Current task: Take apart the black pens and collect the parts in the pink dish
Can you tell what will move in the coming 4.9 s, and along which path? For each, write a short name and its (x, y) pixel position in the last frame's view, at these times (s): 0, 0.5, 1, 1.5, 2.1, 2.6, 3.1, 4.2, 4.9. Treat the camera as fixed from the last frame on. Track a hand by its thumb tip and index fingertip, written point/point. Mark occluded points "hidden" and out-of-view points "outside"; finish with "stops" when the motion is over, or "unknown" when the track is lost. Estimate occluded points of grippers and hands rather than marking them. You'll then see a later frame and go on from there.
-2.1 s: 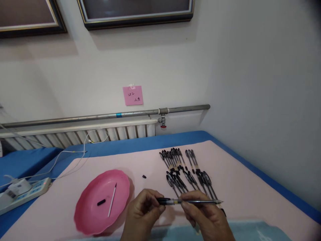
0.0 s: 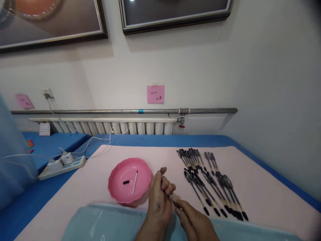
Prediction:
black pen body: (179, 207) (177, 209) (179, 213) (182, 219) (184, 171) (191, 186) (180, 188) (179, 190) (183, 193)
black and clear pen cap: (165, 192) (169, 195) (168, 197) (157, 183) (158, 179) (152, 172) (156, 174) (164, 179) (167, 184)
left hand: (159, 168)/(165, 169) (164, 170)/(168, 170) (163, 170)/(166, 170) (151, 166)/(154, 165) (158, 171)/(155, 164) (152, 166)/(154, 162) (153, 166)/(156, 162) (160, 166)/(166, 172) (161, 166)/(166, 182)
right hand: (177, 209)/(170, 205) (177, 206)/(175, 212) unknown

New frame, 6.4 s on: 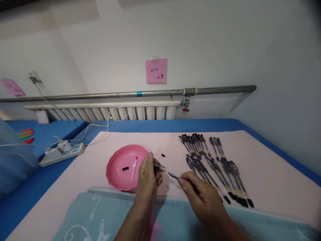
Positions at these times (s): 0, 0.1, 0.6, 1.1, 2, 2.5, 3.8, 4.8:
black pen body: (186, 182) (186, 182) (186, 183) (182, 184) (185, 186) (187, 181) (182, 185) (183, 188)
black and clear pen cap: (159, 167) (159, 167) (169, 174) (165, 174) (166, 174) (153, 167) (164, 174) (163, 175)
left hand: (149, 152)/(156, 164) (150, 153)/(157, 163) (165, 159)/(168, 166) (159, 156)/(166, 171) (159, 155)/(165, 171) (152, 151)/(154, 162) (156, 156)/(163, 168) (156, 154)/(162, 171)
right hand: (180, 179)/(181, 188) (181, 179)/(182, 188) (180, 179)/(183, 189) (175, 180)/(177, 189) (178, 181)/(176, 186) (181, 181)/(180, 186) (176, 182)/(174, 187) (176, 184)/(174, 190)

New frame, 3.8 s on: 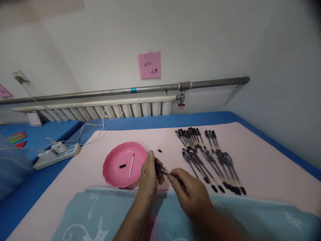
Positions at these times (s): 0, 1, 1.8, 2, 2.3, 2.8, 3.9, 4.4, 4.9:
black and clear pen cap: (160, 169) (159, 170) (158, 170) (147, 166) (150, 167) (152, 167) (158, 170) stops
left hand: (151, 152)/(159, 164) (151, 151)/(157, 167) (150, 150)/(156, 167) (142, 148)/(149, 163) (140, 148)/(148, 163) (141, 150)/(149, 164) (150, 152)/(155, 167) stops

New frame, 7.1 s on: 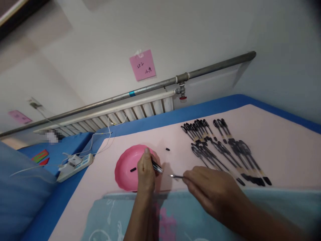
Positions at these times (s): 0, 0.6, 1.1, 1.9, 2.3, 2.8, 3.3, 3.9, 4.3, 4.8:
black pen body: (190, 179) (187, 178) (185, 178) (186, 177) (186, 175) (185, 181) (183, 182) (185, 175) (186, 174) (189, 176)
black and clear pen cap: (156, 167) (159, 168) (161, 168) (166, 168) (166, 163) (169, 166) (166, 165) (166, 164) (169, 167) (169, 169)
left hand: (146, 150)/(155, 165) (147, 151)/(156, 166) (149, 153)/(157, 166) (156, 153)/(163, 165) (159, 150)/(165, 161) (165, 154)/(169, 161) (160, 152)/(165, 158) (161, 152)/(165, 161) (160, 155)/(166, 166) (158, 157)/(164, 168)
right hand: (186, 182)/(186, 189) (186, 178)/(182, 181) (181, 179)/(177, 179) (184, 177)/(177, 177) (187, 175)/(174, 171) (178, 174)/(178, 181) (176, 174)/(179, 183) (180, 174)/(176, 176) (183, 175)/(176, 174) (187, 177)/(187, 186)

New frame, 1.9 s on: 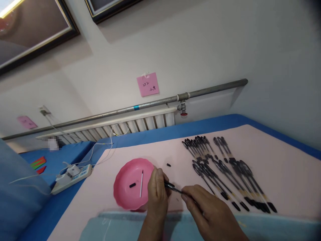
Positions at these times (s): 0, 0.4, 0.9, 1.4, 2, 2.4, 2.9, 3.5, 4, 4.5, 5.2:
black pen body: (189, 196) (188, 194) (188, 201) (185, 201) (187, 194) (188, 194) (191, 196) (184, 212) (191, 198) stops
black and clear pen cap: (169, 185) (168, 180) (171, 183) (169, 181) (168, 180) (171, 184) (171, 186) (160, 181) (163, 183) stops
left hand: (159, 168)/(165, 181) (162, 166)/(167, 177) (167, 170)/(171, 178) (163, 168)/(167, 174) (164, 168)/(167, 177) (162, 171)/(168, 183) (161, 173)/(166, 185) (150, 166)/(156, 179) (154, 166)/(158, 180) stops
right hand: (186, 196)/(179, 195) (189, 194)/(176, 189) (180, 192)/(180, 201) (178, 192)/(181, 203) (182, 193)/(178, 195) (185, 195)/(178, 192) (189, 196)/(190, 207) (188, 214)/(191, 225) (189, 199)/(186, 205) (190, 197)/(184, 200) (190, 196)/(183, 198)

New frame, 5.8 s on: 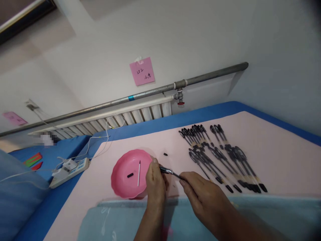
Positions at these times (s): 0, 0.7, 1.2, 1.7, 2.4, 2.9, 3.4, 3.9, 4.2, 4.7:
black pen body: (186, 181) (188, 183) (187, 183) (186, 182) (187, 182) (188, 193) (187, 181) stops
black and clear pen cap: (165, 170) (169, 173) (168, 172) (168, 174) (169, 175) (158, 170) (161, 169) (167, 171) (165, 170) (168, 173)
right hand: (185, 181)/(178, 183) (186, 182)/(179, 185) (186, 183)/(176, 180) (186, 183)/(178, 184) (182, 181)/(178, 185) (182, 190)/(180, 196) (183, 181)/(183, 188) stops

